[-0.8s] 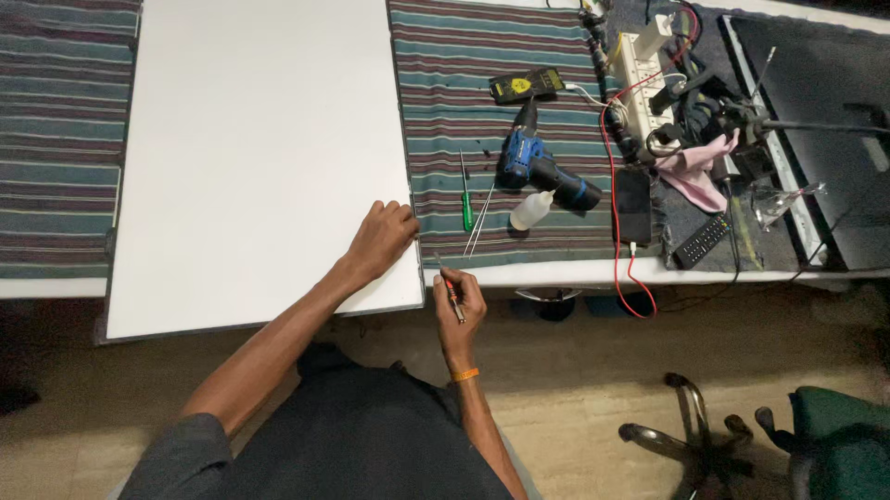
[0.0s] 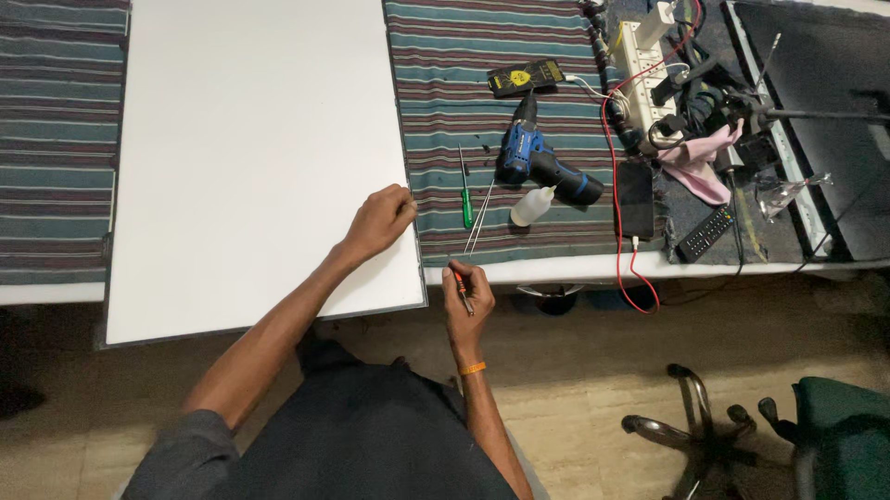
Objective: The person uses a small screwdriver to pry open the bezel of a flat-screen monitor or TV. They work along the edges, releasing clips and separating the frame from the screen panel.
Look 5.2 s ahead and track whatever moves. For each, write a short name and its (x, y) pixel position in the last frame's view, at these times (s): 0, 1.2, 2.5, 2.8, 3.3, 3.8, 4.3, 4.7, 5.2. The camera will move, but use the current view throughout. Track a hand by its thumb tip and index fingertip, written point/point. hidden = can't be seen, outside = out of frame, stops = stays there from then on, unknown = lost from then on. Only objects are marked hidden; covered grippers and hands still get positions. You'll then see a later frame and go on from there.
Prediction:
small red-handled screwdriver: (460, 286) (428, 281) (432, 278) (432, 260) (432, 258) (436, 252) (436, 254) (435, 244) (433, 239)
left hand: (417, 206)/(406, 213) (418, 312)/(426, 302) (423, 315)/(433, 307) (424, 313)/(436, 305) (426, 312)/(435, 306) (428, 313)/(433, 304) (432, 316)/(435, 305) (432, 316)/(435, 307) (436, 312)/(443, 308)
right hand: (449, 269)/(452, 264) (416, 267)/(422, 260) (418, 260)/(424, 257) (420, 256)/(426, 255) (420, 251)/(425, 248) (419, 242)/(426, 240) (422, 238)/(429, 238) (422, 229)/(432, 235) (419, 221)/(426, 222)

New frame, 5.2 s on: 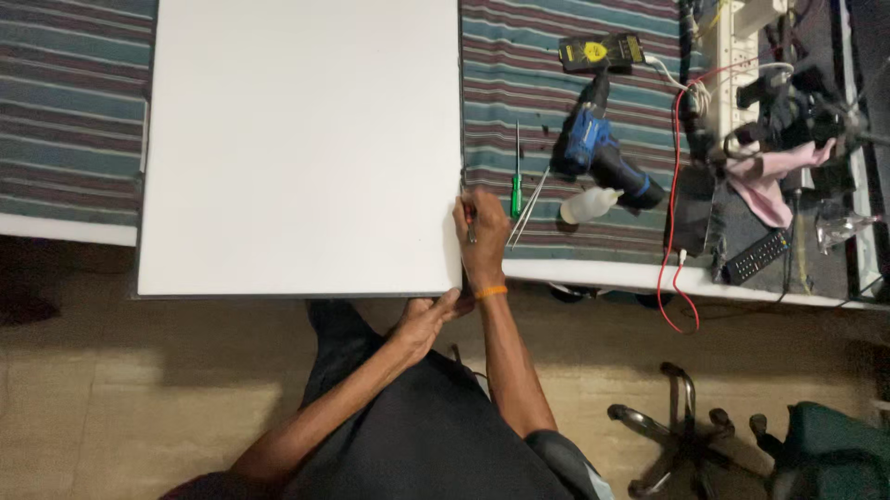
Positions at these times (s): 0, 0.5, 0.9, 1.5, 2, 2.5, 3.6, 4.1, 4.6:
small red-handled screwdriver: (469, 217) (468, 211) (468, 208) (468, 203) (463, 205) (460, 200) (489, 334) (471, 292) (461, 261)
left hand: (457, 289)/(463, 284) (455, 291)/(461, 282) (456, 288)/(458, 281) (453, 288)/(457, 285) (448, 287)/(453, 282) (450, 289)/(457, 281) (452, 275)/(456, 300) (430, 301)/(431, 306) (427, 293)/(434, 293)
right hand: (457, 196)/(464, 198) (457, 197)/(466, 198) (458, 200)/(466, 206) (455, 196)/(466, 202) (451, 200)/(462, 202) (451, 196)/(460, 197) (472, 322)/(479, 315) (458, 272)/(467, 268) (453, 242)/(459, 240)

